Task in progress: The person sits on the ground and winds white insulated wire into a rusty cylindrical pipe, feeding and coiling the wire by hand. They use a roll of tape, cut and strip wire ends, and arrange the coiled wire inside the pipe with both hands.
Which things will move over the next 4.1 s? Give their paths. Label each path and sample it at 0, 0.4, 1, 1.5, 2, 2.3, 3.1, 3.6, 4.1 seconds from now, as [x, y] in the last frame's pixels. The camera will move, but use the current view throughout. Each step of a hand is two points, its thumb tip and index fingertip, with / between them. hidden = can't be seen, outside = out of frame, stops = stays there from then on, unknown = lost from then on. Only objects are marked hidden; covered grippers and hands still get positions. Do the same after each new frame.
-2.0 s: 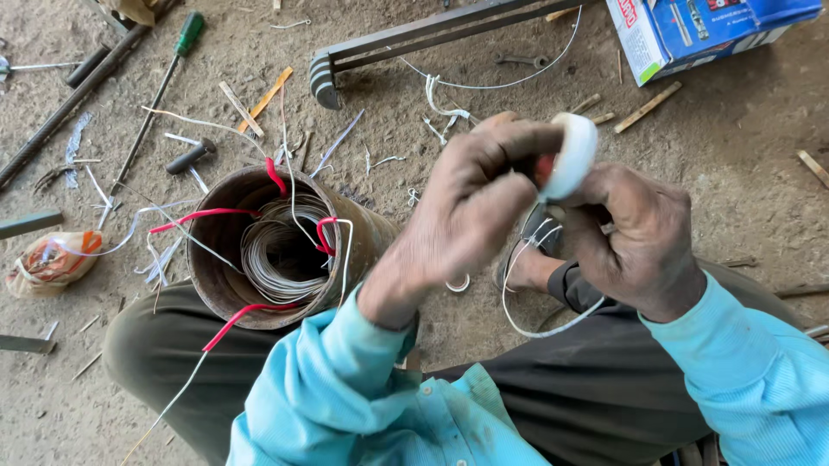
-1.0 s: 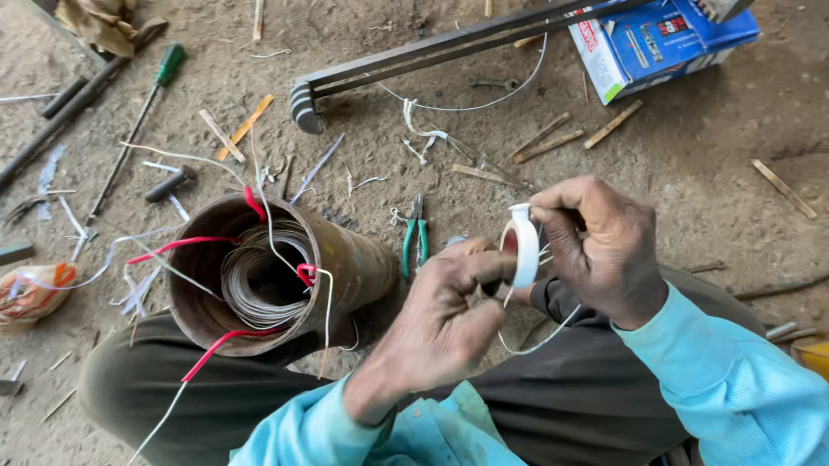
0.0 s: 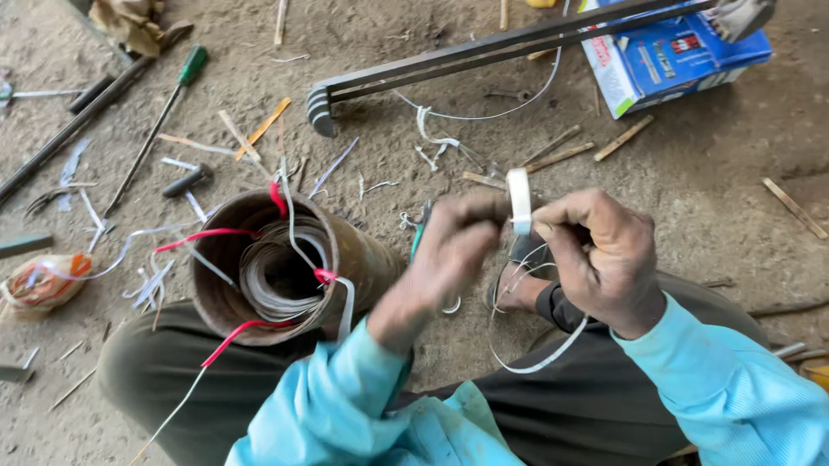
white tape roll: [518, 202] [517, 195] [537, 249] [532, 229] [526, 183] [519, 246] [527, 161] [512, 205] [506, 205]
loop of white wire: [534, 334] [530, 328] [537, 333] [530, 344] [520, 337] [540, 336] [514, 328] [523, 327] [507, 312]
left hand: [502, 239]/[542, 214] [493, 241]/[534, 205] [508, 315]/[521, 290] [503, 292]/[520, 246] [485, 226]/[520, 199] [503, 305]/[517, 281] [498, 204]/[533, 168] [497, 233]/[530, 205] [490, 232]/[513, 230]
right hand: [539, 219]/[547, 214] [539, 209]/[548, 206] [518, 233]/[539, 210] [529, 220]/[528, 210] [527, 216]/[535, 215] [533, 207]/[545, 207] [529, 213]/[535, 208] [534, 195]/[538, 194] [526, 198]/[532, 198]

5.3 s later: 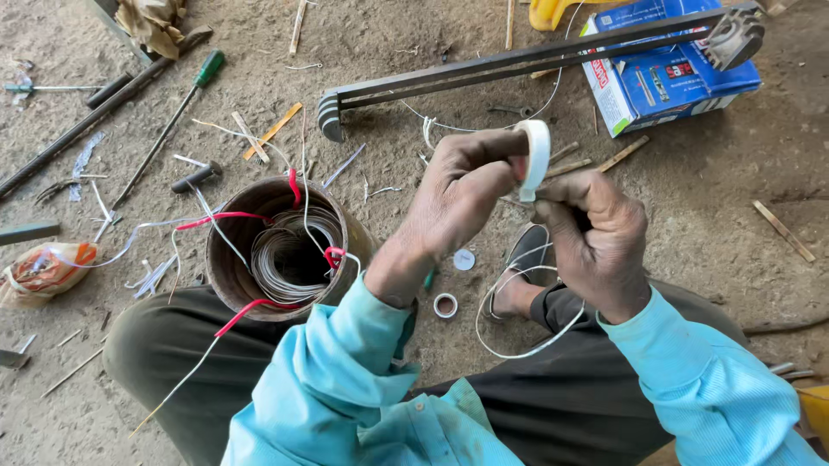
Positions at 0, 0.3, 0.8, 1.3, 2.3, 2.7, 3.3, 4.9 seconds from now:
white tape roll: [531, 159] [529, 239] [512, 231] [510, 219] [473, 221] [476, 239] [470, 248] hidden
loop of white wire: [525, 317] [542, 318] [524, 313] [519, 318] [514, 300] [509, 310] [522, 344] hidden
left hand: [504, 186]/[538, 159] [503, 302]/[533, 272] [506, 269]/[540, 234] [489, 270]/[515, 236] [476, 258]/[465, 230] [481, 249]/[483, 197] [477, 255]/[477, 190] [583, 353]/[587, 354]
right hand: [541, 198]/[547, 194] [540, 194]/[548, 194] [527, 202]/[533, 201] [527, 195]/[532, 196] [516, 213]/[514, 209] [509, 221]/[506, 214] [504, 234]/[504, 220] [599, 333]/[594, 317]

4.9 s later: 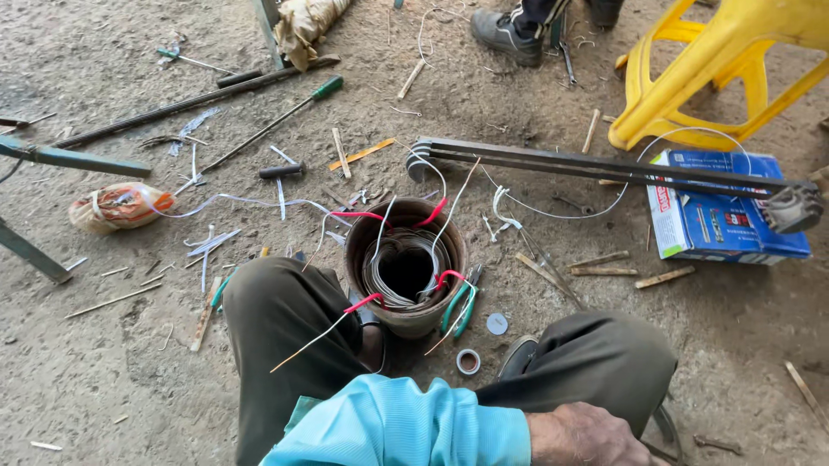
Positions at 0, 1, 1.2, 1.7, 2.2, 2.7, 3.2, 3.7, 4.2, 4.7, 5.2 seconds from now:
white tape roll: hidden outside [589, 465] [536, 339] [475, 356] [492, 359] stops
green-handled pliers: [462, 300] [462, 300] [462, 300] [462, 300] [462, 300] [462, 300] [469, 304] [533, 335] [530, 346] stops
loop of white wire: hidden hidden hidden outside [612, 323] [607, 310] [620, 281] [629, 339] [595, 353] [594, 342] [601, 336]
small taped wire end: hidden hidden hidden outside [719, 339] [645, 287] [649, 283] [631, 286] [597, 301] stops
left hand: outside outside outside [547, 324]/[553, 326] [495, 347]/[484, 334] [495, 306]/[479, 276] [507, 300]/[498, 302] [556, 357]/[552, 339] [544, 365]/[537, 351] [541, 367]/[529, 356] [547, 367]/[530, 360]
right hand: [646, 454]/[643, 435] outside/[613, 454] outside/[615, 454] outside [722, 347]/[719, 342] [656, 294]/[642, 283] [659, 300]/[646, 278] [642, 301]/[630, 276] [607, 317]/[599, 283] [602, 319]/[599, 275] [599, 318]/[600, 272]

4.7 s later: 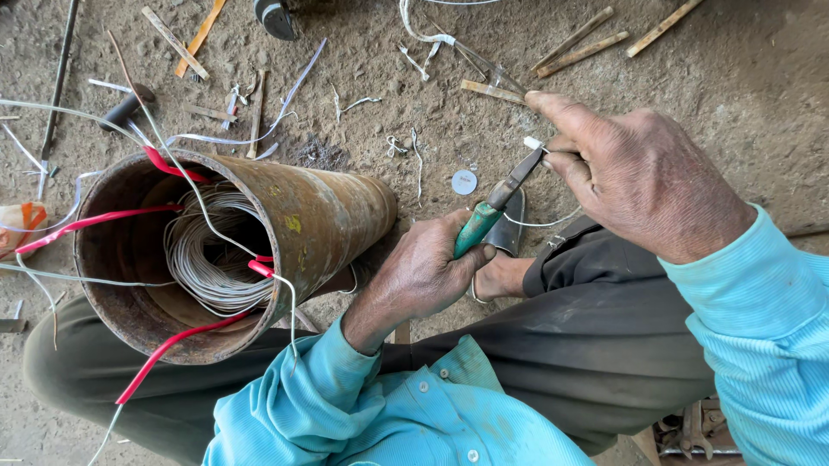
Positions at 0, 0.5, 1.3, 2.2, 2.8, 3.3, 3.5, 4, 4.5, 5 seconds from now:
thin white tape roll: [448, 234] [448, 234] [448, 234] [448, 234] [448, 234] [448, 234] [448, 234] [448, 234] [453, 227] [459, 219]
green-handled pliers: [492, 208] [495, 206] [518, 183] [445, 217] [406, 235] stops
loop of white wire: [544, 214] [554, 199] [561, 146] [611, 114] [558, 72] stops
small taped wire end: [532, 144] [533, 140] hidden hidden hidden [414, 219] [432, 274] [616, 188] [719, 140] [704, 164]
left hand: [492, 253]/[477, 241] [499, 252]/[479, 245] [500, 233]/[499, 211] [454, 237]/[447, 226] [503, 393]/[519, 346] outside [56, 408]/[88, 391] [429, 358]/[436, 346] [459, 235]/[466, 225] [462, 207]/[458, 202]
right hand: [556, 165]/[536, 95] [553, 163]/[538, 88] [556, 126]/[545, 137] [584, 95]/[593, 85] [555, 85]/[563, 70] [406, 232]/[403, 212] [419, 281]/[425, 261] [543, 210]/[548, 203] [665, 169]/[668, 167] [732, 294]/[741, 293]

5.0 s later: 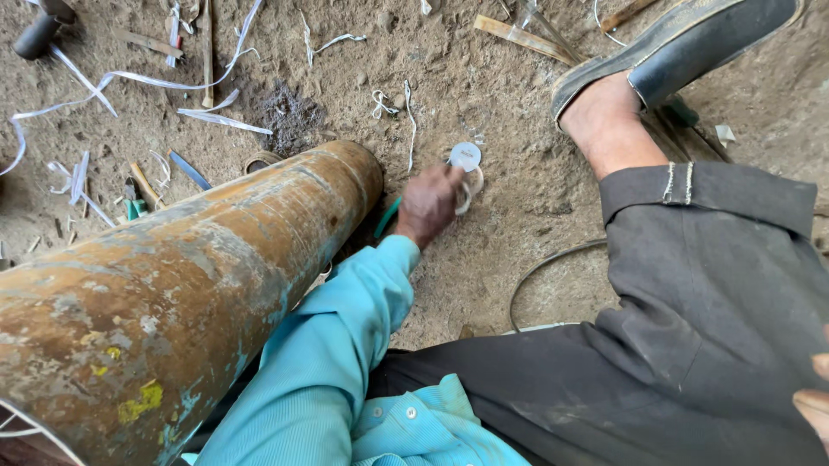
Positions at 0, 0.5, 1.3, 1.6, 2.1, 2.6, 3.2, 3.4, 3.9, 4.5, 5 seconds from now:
white tape roll: [471, 181] [384, 93] [384, 93] hidden hidden hidden hidden hidden hidden hidden hidden
thin white tape roll: [461, 197] [413, 79] stops
rusty pipe with wire coil: [175, 304] [175, 304] [175, 304] [175, 304] [175, 304] [139, 271] [154, 234] [150, 230] [161, 239] [196, 267] [157, 333]
small taped wire end: [809, 236] [773, 269] outside outside outside outside outside hidden hidden hidden hidden
left hand: [467, 178]/[463, 171] [470, 173]/[454, 138] outside outside outside outside outside outside outside outside outside
right hand: [769, 343]/[781, 344] [755, 292]/[785, 295] outside outside outside [109, 307]/[94, 177] [154, 255]/[30, 162] [154, 255]/[22, 157] [158, 267]/[39, 152] outside [45, 402]/outside

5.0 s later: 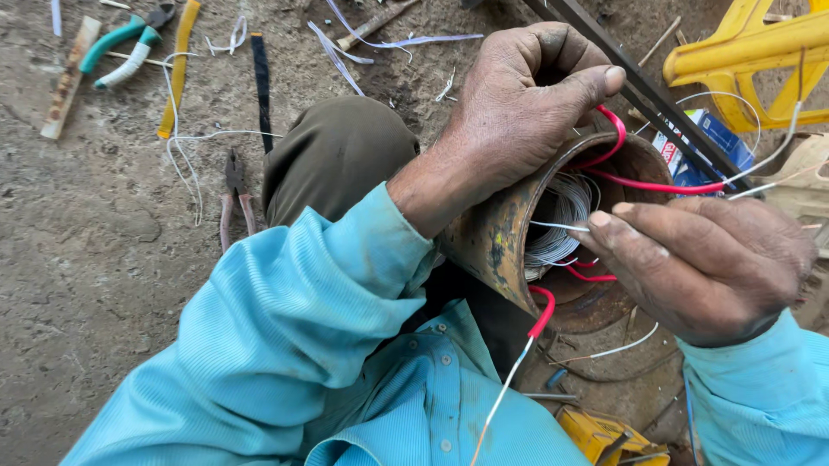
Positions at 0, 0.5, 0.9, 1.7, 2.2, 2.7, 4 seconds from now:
rusty pipe with wire coil: [557, 230] [572, 228] [574, 222] [562, 225] [545, 226] [560, 229] [561, 240]
white wire lead: [570, 228] [591, 252] [594, 268] [575, 240] [564, 242] [554, 244] [562, 284]
left hand: [613, 76]/[602, 86] [634, 90]/[619, 101] [646, 86]/[629, 98] [643, 82]/[624, 95] [642, 74]/[628, 82] [643, 71]/[627, 79] [647, 76]/[624, 94]
right hand: [588, 234]/[604, 226] [626, 281]/[654, 282] [639, 313]/[653, 297] [621, 269]/[623, 248] [577, 276]/[555, 232] [630, 293]/[588, 254] [652, 308]/[598, 308]

